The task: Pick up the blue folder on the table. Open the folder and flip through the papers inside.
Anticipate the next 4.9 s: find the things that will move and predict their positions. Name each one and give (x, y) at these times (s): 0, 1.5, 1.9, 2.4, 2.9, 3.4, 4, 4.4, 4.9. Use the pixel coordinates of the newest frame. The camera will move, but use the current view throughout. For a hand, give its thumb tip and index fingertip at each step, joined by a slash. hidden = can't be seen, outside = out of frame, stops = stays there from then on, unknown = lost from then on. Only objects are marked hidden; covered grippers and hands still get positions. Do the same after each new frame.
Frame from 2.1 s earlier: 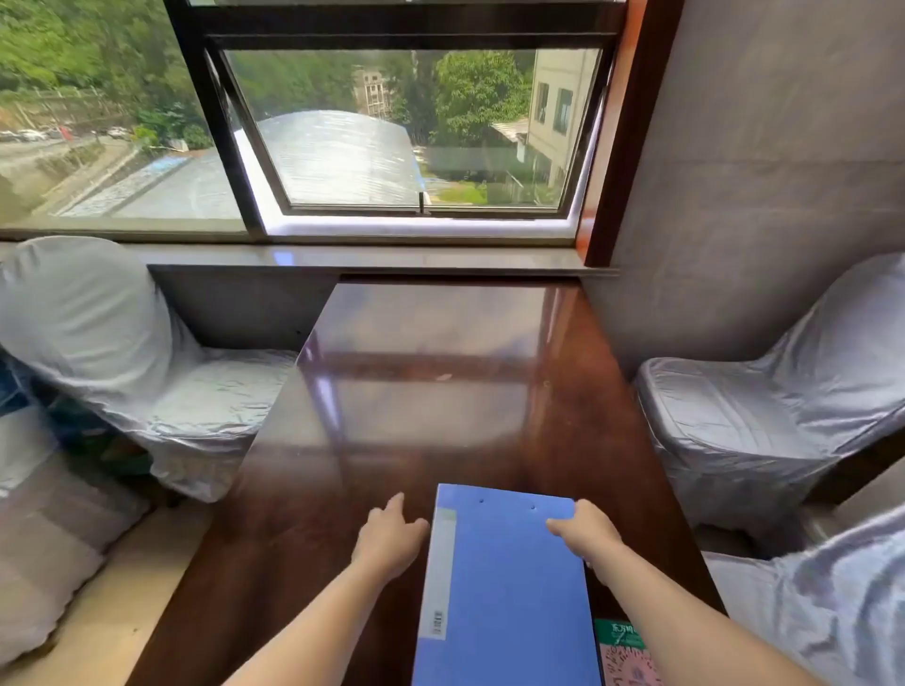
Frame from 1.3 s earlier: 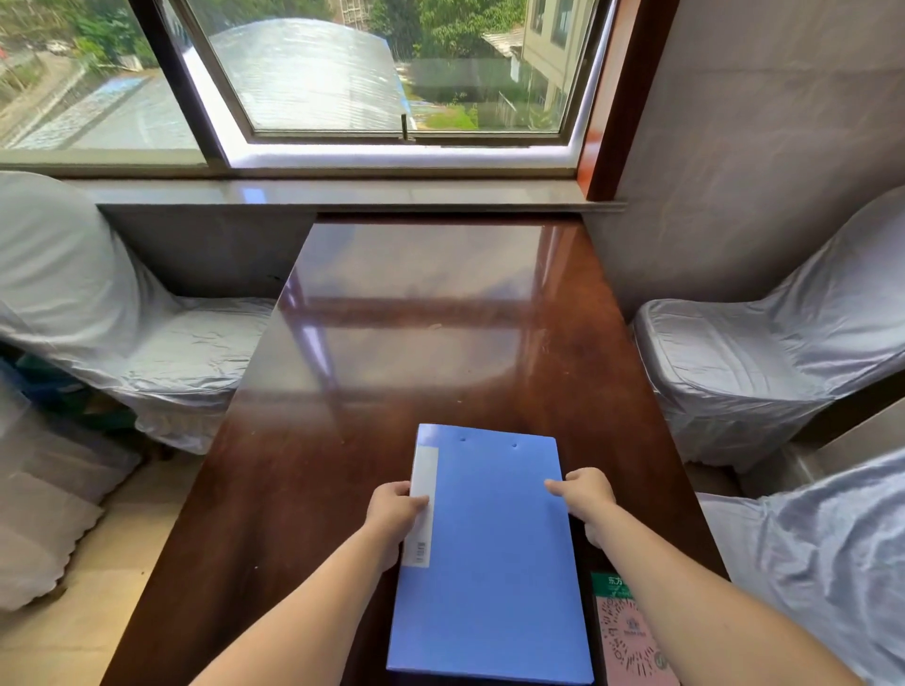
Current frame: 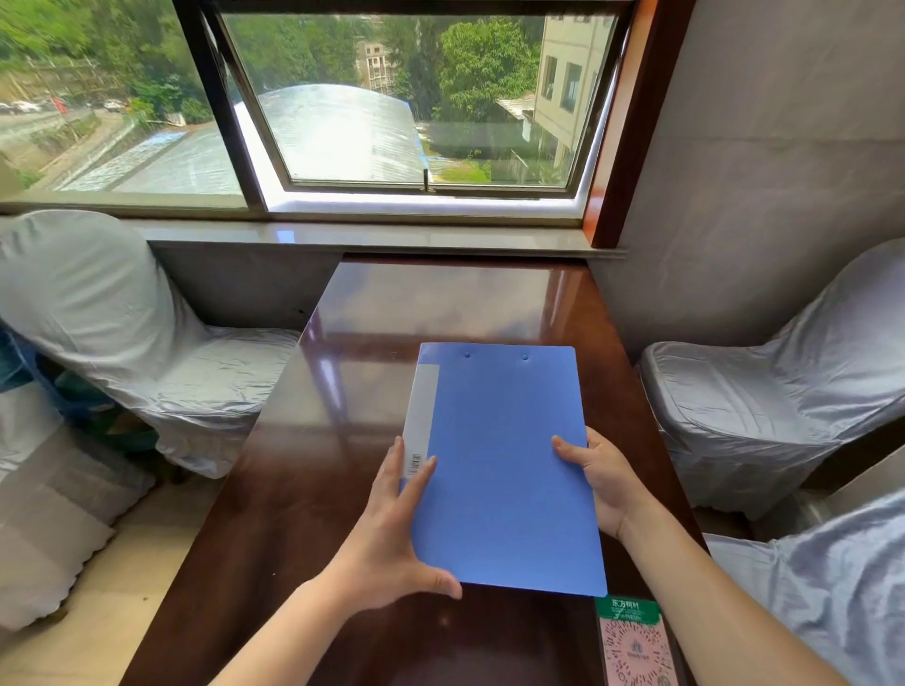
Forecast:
blue folder: (502, 460) (381, 410) (372, 404) (343, 394) (357, 393) (363, 393) (373, 404) (401, 404) (387, 390)
orange-bordered menu sheet: hidden (491, 410) (497, 387) (459, 383) (469, 381) (479, 381) (432, 353) (389, 365) (347, 380)
orange-bordered menu sheet: hidden hidden hidden hidden hidden (531, 481) (536, 376) (547, 404) (508, 375)
left hand: (464, 595)/(433, 452) (339, 439)/(351, 417) (371, 485)/(390, 467) (365, 491)/(368, 488) (376, 493)/(377, 489) (378, 491)/(380, 498) (418, 513)/(424, 495) (435, 524)/(431, 466) (410, 499)/(403, 442)
right hand: (552, 439)/(539, 428) (542, 438)/(538, 394) (557, 408)/(548, 367) (563, 448)/(566, 391) (550, 444)/(560, 395) (562, 413)/(556, 424) (432, 369)/(424, 380) (338, 409)/(331, 410) (550, 409)/(539, 393)

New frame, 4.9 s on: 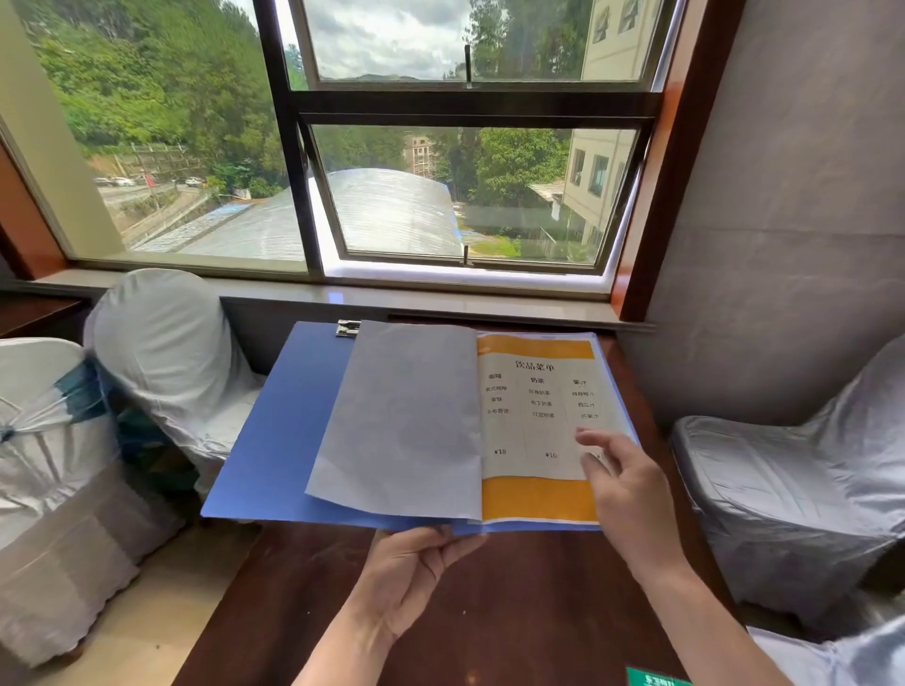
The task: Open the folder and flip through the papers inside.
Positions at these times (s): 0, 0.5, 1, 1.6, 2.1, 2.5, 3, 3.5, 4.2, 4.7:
blue folder: (438, 431) (441, 423) (438, 424) (439, 427) (441, 432) (461, 440) (477, 449) (452, 439) stops
orange-bordered menu sheet: (406, 420) (403, 411) (402, 415) (403, 417) (404, 419) (383, 438) hidden hidden hidden hidden
orange-bordered menu sheet: (544, 424) (546, 420) (539, 419) (548, 428) (533, 432) (457, 407) (440, 434) (419, 429) stops
drink picture menu sheet with blank back: hidden hidden hidden (612, 521) (583, 395) (584, 450) (596, 456) (573, 431) (537, 421) (529, 413)
left hand: (455, 531)/(450, 479) (448, 520)/(447, 473) (444, 527)/(442, 478) (445, 530)/(437, 472) (450, 532)/(437, 473) (474, 552)/(468, 491) (448, 525)/(461, 509) (485, 528)/(480, 483) (467, 536)/(461, 483) (462, 536)/(452, 481)
right hand: (582, 458)/(572, 442) (620, 493)/(634, 451) (607, 485)/(615, 458) (631, 469)/(633, 464) (594, 441)/(594, 417) (474, 437)/(458, 417) (372, 498)/(378, 458) (506, 495)/(509, 445) (532, 523)/(550, 459) (542, 505)/(566, 460)

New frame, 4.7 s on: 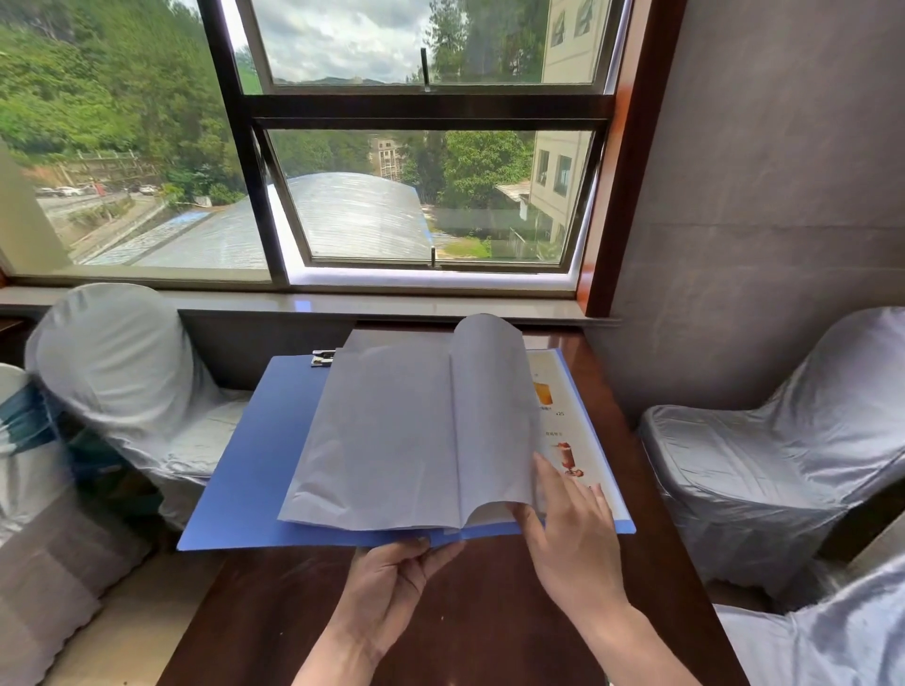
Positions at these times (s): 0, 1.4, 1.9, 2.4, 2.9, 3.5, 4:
blue folder: (413, 447) (424, 450) (406, 456) (400, 466) (399, 475) (425, 484) (475, 476)
drink picture menu sheet with blank back: (495, 414) (388, 440) (368, 446) (356, 455) (362, 463) (392, 452) hidden
left hand: (432, 543)/(421, 488) (437, 553)/(426, 498) (416, 560)/(400, 497) (397, 571)/(384, 505) (397, 580)/(388, 511) (434, 544)/(405, 498) (438, 552)/(426, 497)
right hand: (511, 506)/(533, 459) (456, 469)/(450, 435) (568, 464)/(597, 431) (576, 483)/(565, 474) (574, 494)/(566, 475) (567, 512)/(561, 491) (566, 516)/(562, 494)

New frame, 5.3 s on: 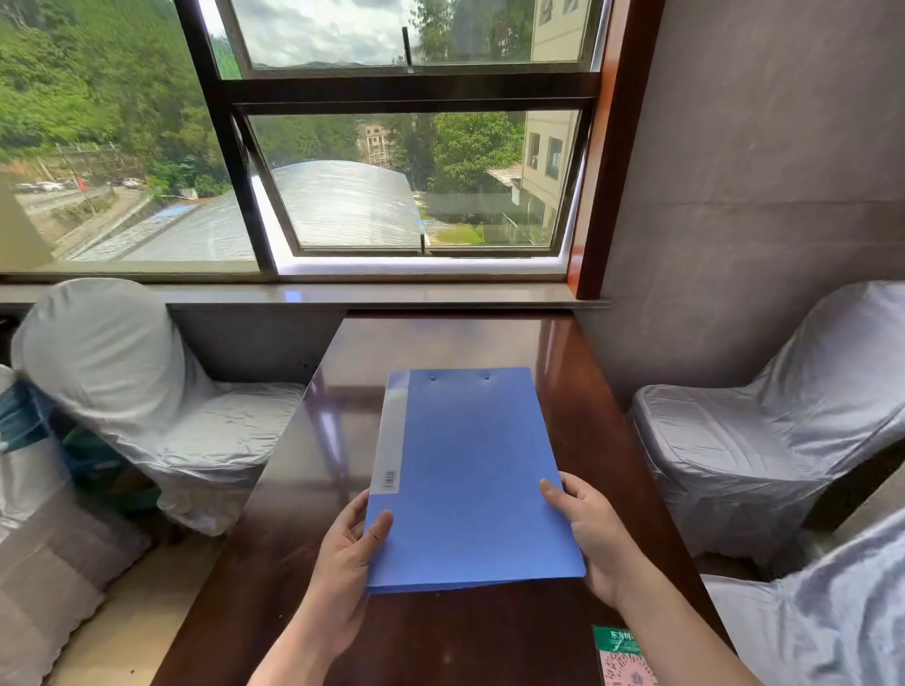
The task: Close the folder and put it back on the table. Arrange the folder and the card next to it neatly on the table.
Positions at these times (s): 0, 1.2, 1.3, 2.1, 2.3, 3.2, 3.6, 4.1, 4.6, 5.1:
blue folder: (470, 474) (456, 554) (454, 553) (449, 556) (454, 563) (489, 593) (489, 594) (501, 616) (506, 624) (510, 625)
left hand: (395, 516)/(396, 493) (392, 595)/(393, 575) (391, 598)/(394, 576) (380, 611)/(393, 577) (383, 612)/(396, 582) (408, 643)/(433, 603) (446, 625)/(449, 588) (460, 652)/(463, 611) (464, 664)/(472, 622) (469, 676)/(471, 625)
right hand: (540, 481)/(525, 480) (511, 574)/(514, 573) (512, 575)/(511, 579) (525, 583)/(506, 567) (539, 599)/(513, 577) (584, 619)/(571, 598) (580, 611)/(560, 606) (595, 629)/(572, 626) (599, 630)/(582, 630) (625, 633)/(609, 609)

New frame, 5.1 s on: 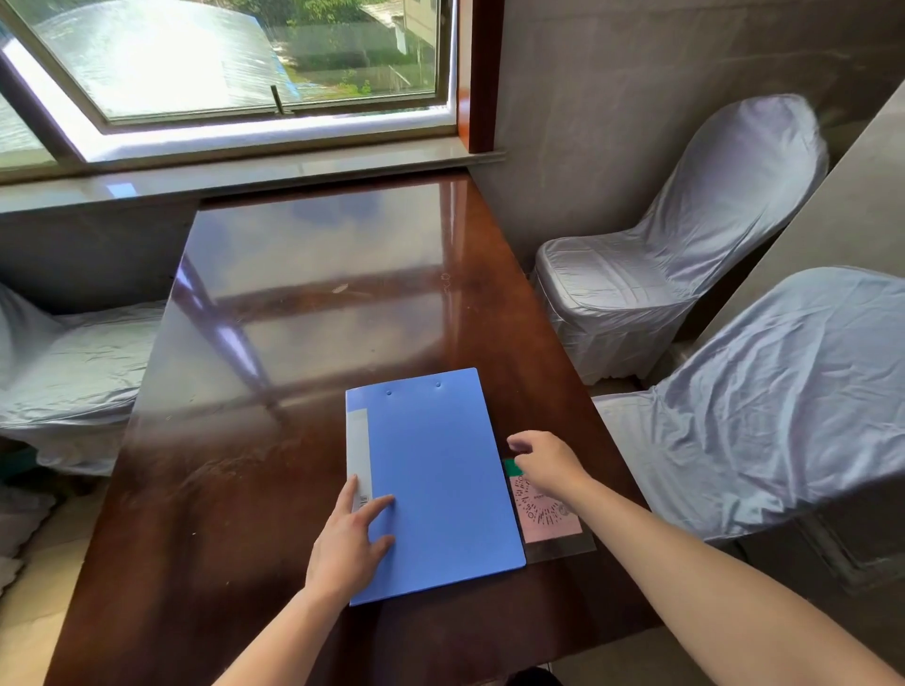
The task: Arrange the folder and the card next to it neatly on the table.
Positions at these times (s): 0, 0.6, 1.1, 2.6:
right hand: (528, 460)/(514, 444) (561, 519)/(551, 483) (564, 521)/(553, 482) (561, 514)/(555, 476)

